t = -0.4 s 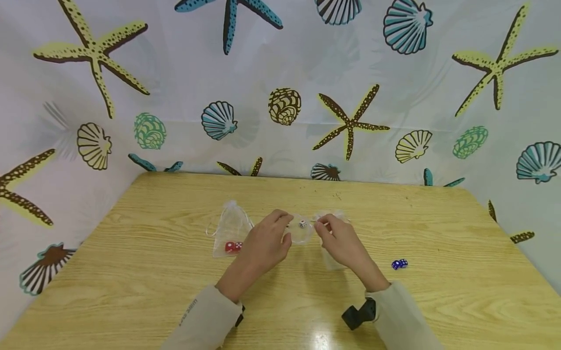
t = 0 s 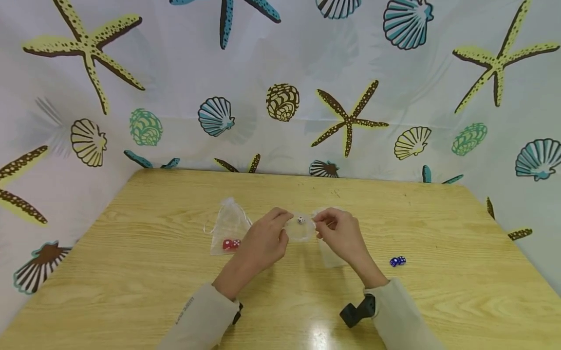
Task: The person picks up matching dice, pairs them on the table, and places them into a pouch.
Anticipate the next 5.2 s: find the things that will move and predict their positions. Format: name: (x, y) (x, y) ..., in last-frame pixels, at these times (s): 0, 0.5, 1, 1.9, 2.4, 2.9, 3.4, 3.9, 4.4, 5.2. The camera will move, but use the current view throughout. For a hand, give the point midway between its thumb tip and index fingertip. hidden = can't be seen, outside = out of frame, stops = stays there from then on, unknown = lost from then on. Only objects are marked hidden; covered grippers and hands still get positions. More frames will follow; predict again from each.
white die: (301, 221) (301, 219) (302, 222) (300, 239) (298, 249) (294, 250) (290, 248) (290, 248) (290, 248) hidden
sheer white drawstring pouch: (300, 227) (301, 221) (295, 222) (290, 223) (291, 237) (282, 230) (283, 228) (282, 228) (277, 224) (277, 224)
left hand: (274, 218) (268, 214) (259, 216) (235, 210) (230, 211) (226, 207) (244, 218) (253, 229) (255, 229) (292, 223)
right hand: (297, 217) (304, 213) (308, 213) (321, 208) (324, 205) (309, 206) (291, 214) (283, 226) (288, 224) (326, 226)

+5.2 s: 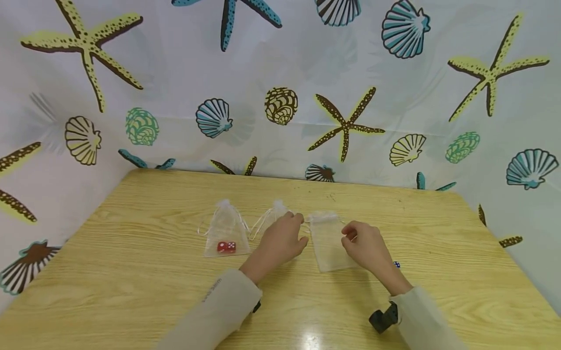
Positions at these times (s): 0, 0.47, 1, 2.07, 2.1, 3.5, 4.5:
blue die: (397, 264) hidden hidden (398, 264) (398, 264) (330, 283) (308, 304)
left hand: (288, 226) (304, 236) (306, 246) (298, 248) stops
right hand: (322, 230) (346, 236) (364, 243) (370, 258) (370, 258) (310, 275) (291, 292)

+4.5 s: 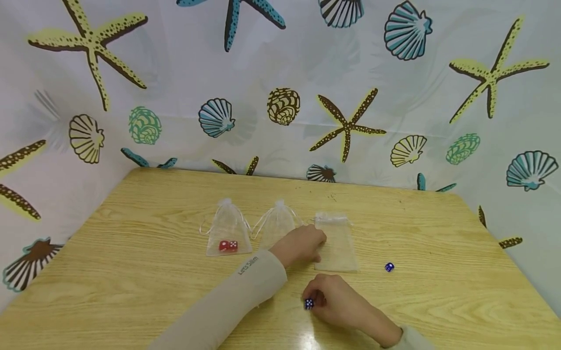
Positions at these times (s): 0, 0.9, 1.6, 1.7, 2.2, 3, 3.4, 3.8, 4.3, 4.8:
blue die: (389, 266) (389, 266) (389, 266) (389, 266) (390, 266) (380, 268) (364, 273) (347, 281) (329, 290) (319, 299)
right hand: (292, 291) (343, 265) (364, 254) (365, 254) (364, 259) (354, 262) (339, 266) (325, 272) (312, 279) (302, 289)

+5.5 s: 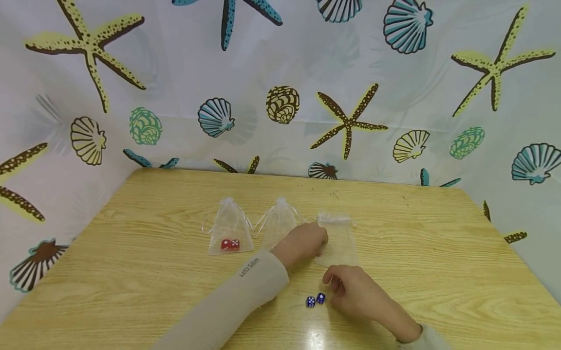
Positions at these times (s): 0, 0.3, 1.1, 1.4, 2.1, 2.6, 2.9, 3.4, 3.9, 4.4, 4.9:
sheer white drawstring pouch: (337, 240) (335, 240) (329, 234) (328, 233) (329, 234) (334, 232) (338, 230) (332, 229) (326, 232) (325, 224) (324, 231)
left hand: (300, 242) (298, 237) (299, 225) (297, 225) (295, 226) (294, 219) (287, 207) (285, 198) (293, 207) (295, 211) (298, 215)
right hand: (311, 280) (313, 269) (329, 232) (330, 214) (322, 209) (326, 209) (328, 207) (322, 206) (317, 209) (319, 207) (322, 212)

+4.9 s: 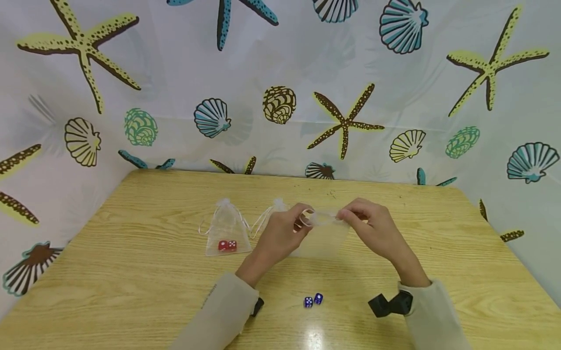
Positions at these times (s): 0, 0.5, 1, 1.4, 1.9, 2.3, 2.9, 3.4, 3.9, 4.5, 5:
sheer white drawstring pouch: (322, 231) (331, 219) (329, 221) (324, 225) (325, 228) (327, 229) stops
left hand: (295, 215) (300, 212) (309, 215) (304, 217) (304, 218) (303, 220) (304, 223) stops
right hand: (319, 212) (322, 211) (315, 214) (308, 218) (312, 220) (308, 225) (319, 235) (314, 258) (302, 277) (302, 286) (304, 284)

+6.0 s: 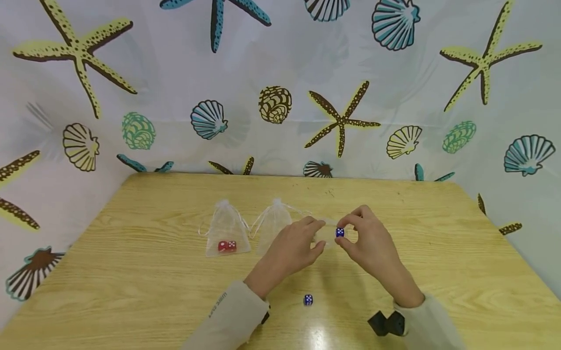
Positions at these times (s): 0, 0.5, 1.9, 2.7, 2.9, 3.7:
blue die: (340, 232) (334, 236) (323, 228) stops
right hand: (317, 230) (312, 231) (317, 236) (300, 272) (297, 275) (291, 288)

